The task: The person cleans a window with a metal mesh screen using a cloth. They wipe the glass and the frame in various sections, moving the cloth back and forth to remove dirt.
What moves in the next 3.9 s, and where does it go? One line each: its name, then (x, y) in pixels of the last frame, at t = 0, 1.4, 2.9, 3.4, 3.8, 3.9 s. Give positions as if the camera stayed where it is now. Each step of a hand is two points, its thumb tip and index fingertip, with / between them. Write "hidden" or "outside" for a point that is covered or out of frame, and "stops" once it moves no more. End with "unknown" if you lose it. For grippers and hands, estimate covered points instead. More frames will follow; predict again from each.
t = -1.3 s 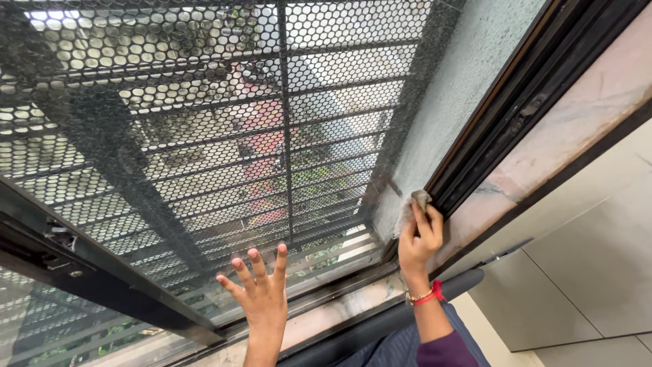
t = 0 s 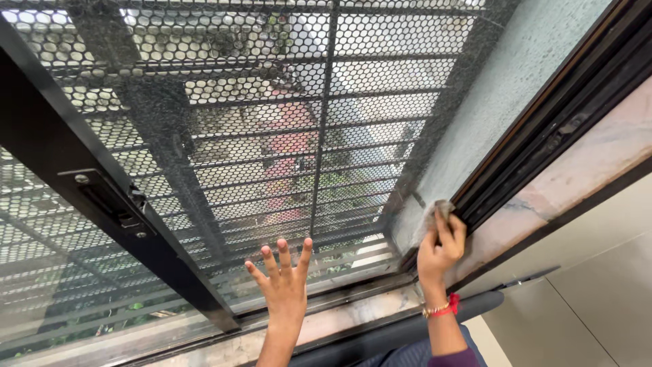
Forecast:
grey cleaning cloth: (438, 215) (406, 226) (419, 226) (401, 226) (397, 227) (389, 233)
left hand: (282, 270)/(309, 242) (291, 264)/(308, 242) (273, 279)/(260, 256) stops
right hand: (431, 229)/(433, 209) (406, 232)/(405, 218) (412, 232)/(422, 218) (399, 238)/(406, 219) (389, 240)/(393, 219) (386, 241)/(396, 223)

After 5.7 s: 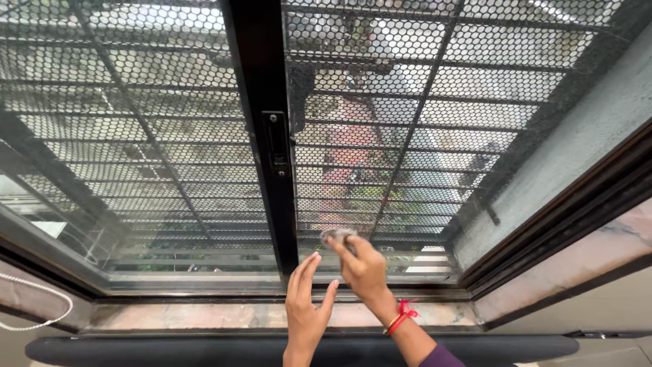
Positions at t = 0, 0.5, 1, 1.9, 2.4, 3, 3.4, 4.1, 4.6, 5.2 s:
grey cleaning cloth: (338, 239) (328, 240) (335, 242) (321, 237) (327, 248) (333, 245) (342, 247) (338, 240) (352, 240) (394, 278)
left hand: (334, 280)/(316, 254) (327, 264)/(321, 245) (330, 252)/(327, 238) (326, 249)/(334, 235) (332, 255)/(340, 239) (336, 249)/(342, 238) (340, 261)/(347, 244) (345, 252)/(340, 237) (360, 252)/(359, 234) (396, 275)/(396, 261)
right hand: (343, 251)/(332, 237) (336, 268)/(337, 237) (336, 280)/(356, 239) (386, 267)/(404, 240) (388, 259)/(392, 248) (391, 260)/(392, 247) (398, 258)/(400, 245) (422, 255)/(427, 243) (419, 263)/(423, 246) (405, 276)/(402, 258)

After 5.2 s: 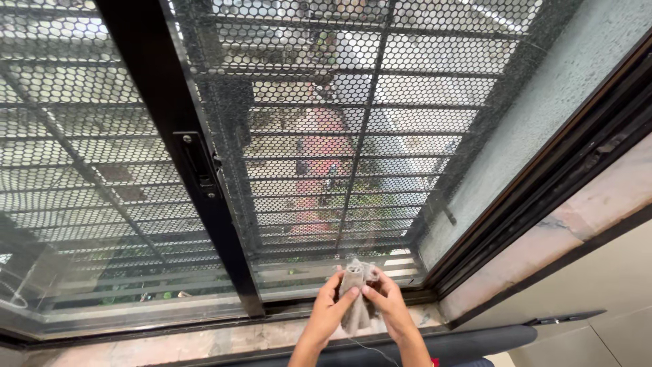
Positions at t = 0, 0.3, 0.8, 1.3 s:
grey cleaning cloth: (356, 292) (343, 303) (344, 292) (323, 281)
left hand: (356, 289)/(356, 274) (336, 290)/(341, 273) (326, 286)/(322, 275) (329, 284)/(328, 279)
right hand: (366, 289)/(364, 269) (352, 295)/(348, 278) (363, 282)/(369, 272) (331, 311)/(327, 300)

